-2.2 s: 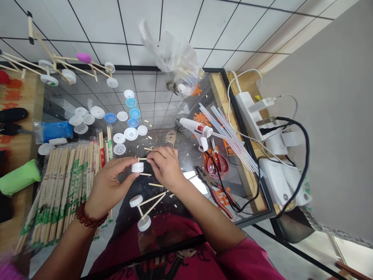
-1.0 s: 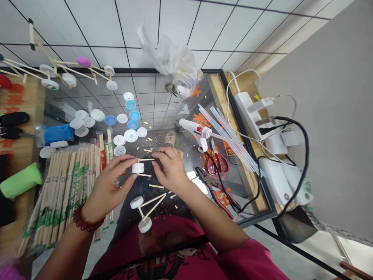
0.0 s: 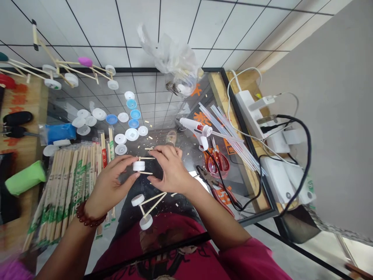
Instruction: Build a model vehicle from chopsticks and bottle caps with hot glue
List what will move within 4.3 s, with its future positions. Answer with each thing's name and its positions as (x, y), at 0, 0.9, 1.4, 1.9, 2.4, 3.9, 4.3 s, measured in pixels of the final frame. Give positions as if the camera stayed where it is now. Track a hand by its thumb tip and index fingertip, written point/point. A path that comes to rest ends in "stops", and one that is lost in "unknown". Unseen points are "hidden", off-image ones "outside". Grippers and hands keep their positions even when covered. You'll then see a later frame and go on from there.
short chopstick piece: (156, 184) (156, 184) (156, 184) (156, 184) (156, 184) (154, 189) (165, 174)
right hand: (150, 176)/(149, 153) (152, 173)/(148, 151) (160, 167)/(149, 152) (154, 160)/(150, 158) (158, 162)/(150, 157) (160, 183)/(158, 183) (168, 176)/(167, 177)

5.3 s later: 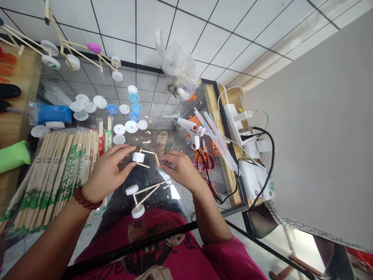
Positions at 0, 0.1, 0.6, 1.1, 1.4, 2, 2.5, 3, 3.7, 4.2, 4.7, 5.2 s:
right hand: (162, 165)/(158, 164) (159, 166)/(156, 165) (155, 167)/(154, 162) (159, 164)/(156, 158) (154, 169)/(154, 156) (153, 170)/(154, 157) (152, 169)/(154, 157) (152, 169)/(154, 158) (149, 168)/(153, 159) (148, 167)/(153, 159) (154, 168)/(155, 160) (152, 167)/(155, 158)

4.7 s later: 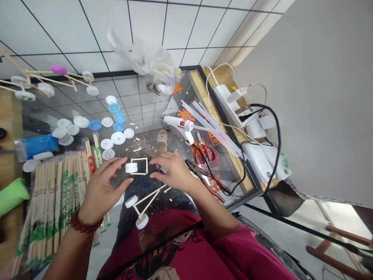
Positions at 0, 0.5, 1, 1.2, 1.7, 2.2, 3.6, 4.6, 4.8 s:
white hot glue gun: (179, 124) (179, 124) (179, 124) (179, 124) (179, 124) (177, 125) (170, 150) (169, 159) (169, 159)
right hand: (150, 175)/(150, 166) (149, 174)/(149, 165) (147, 174)/(148, 166) (146, 175)/(147, 165) (186, 148)/(193, 140) (172, 133)/(175, 129) (169, 158)/(170, 158) (168, 164)/(172, 164) (168, 164)/(172, 164)

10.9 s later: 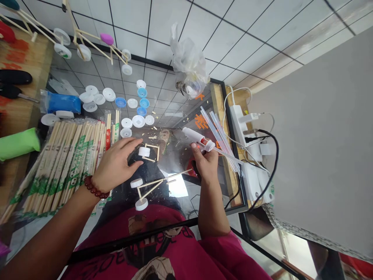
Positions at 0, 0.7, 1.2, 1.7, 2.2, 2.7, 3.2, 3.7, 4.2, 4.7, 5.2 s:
left hand: (141, 159)/(143, 142) (140, 159)/(144, 141) (140, 158)/(143, 141) (138, 157)/(144, 143) (140, 156)/(144, 142) (141, 156)/(146, 146) (141, 156)/(144, 148) stops
right hand: (191, 143)/(193, 141) (199, 156)/(210, 154) (170, 161)/(156, 155) (160, 155)/(161, 157) (161, 156)/(161, 159) (161, 156)/(161, 158) (164, 157)/(162, 160) (164, 155)/(161, 157) (161, 155)/(159, 157) (168, 154)/(158, 145) (161, 156)/(161, 156)

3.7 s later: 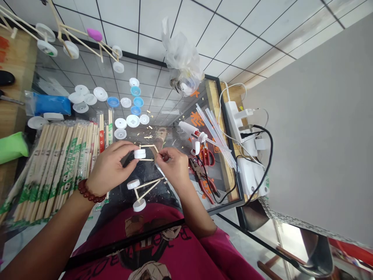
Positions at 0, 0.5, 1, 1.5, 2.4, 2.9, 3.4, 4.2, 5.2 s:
right hand: (160, 155)/(157, 156) (158, 155)/(155, 156) (165, 153)/(154, 144) (157, 156)/(158, 156) stops

